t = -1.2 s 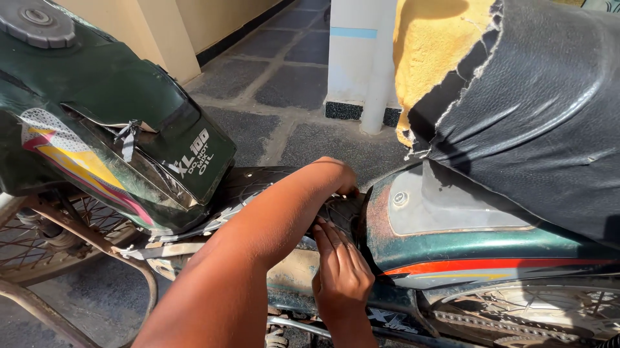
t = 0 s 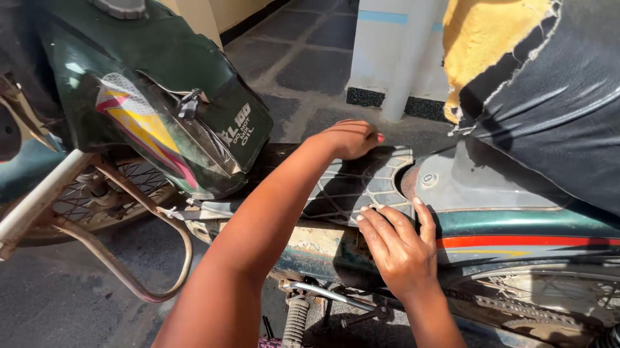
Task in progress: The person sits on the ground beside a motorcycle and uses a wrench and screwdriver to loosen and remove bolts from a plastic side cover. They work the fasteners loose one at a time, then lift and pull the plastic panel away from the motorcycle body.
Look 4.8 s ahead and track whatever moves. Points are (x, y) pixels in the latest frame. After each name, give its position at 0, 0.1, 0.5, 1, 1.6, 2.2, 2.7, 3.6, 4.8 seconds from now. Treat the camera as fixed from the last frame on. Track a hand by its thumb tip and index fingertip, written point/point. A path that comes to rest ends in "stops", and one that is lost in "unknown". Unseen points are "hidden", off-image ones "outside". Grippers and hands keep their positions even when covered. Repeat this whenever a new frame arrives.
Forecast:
grey web-patterned plastic cover panel: (325, 186) (323, 189) (305, 187) (311, 192) (313, 193) (320, 203) (322, 209) (316, 193) (296, 259)
left hand: (383, 136)/(372, 139) (374, 158)/(368, 148) (273, 228)/(268, 202) (256, 228)/(260, 203) (251, 235)/(243, 218) (233, 214)/(246, 229) (235, 212)/(240, 231) (239, 209)/(243, 229) (228, 220)/(237, 235)
right hand: (367, 234)/(360, 217) (369, 232)/(362, 214) (360, 230)/(349, 220) (363, 241)/(350, 230) (343, 242)/(344, 218) (306, 153)/(314, 137) (304, 153)/(320, 149) (302, 133)/(322, 132) (298, 256)/(305, 230)

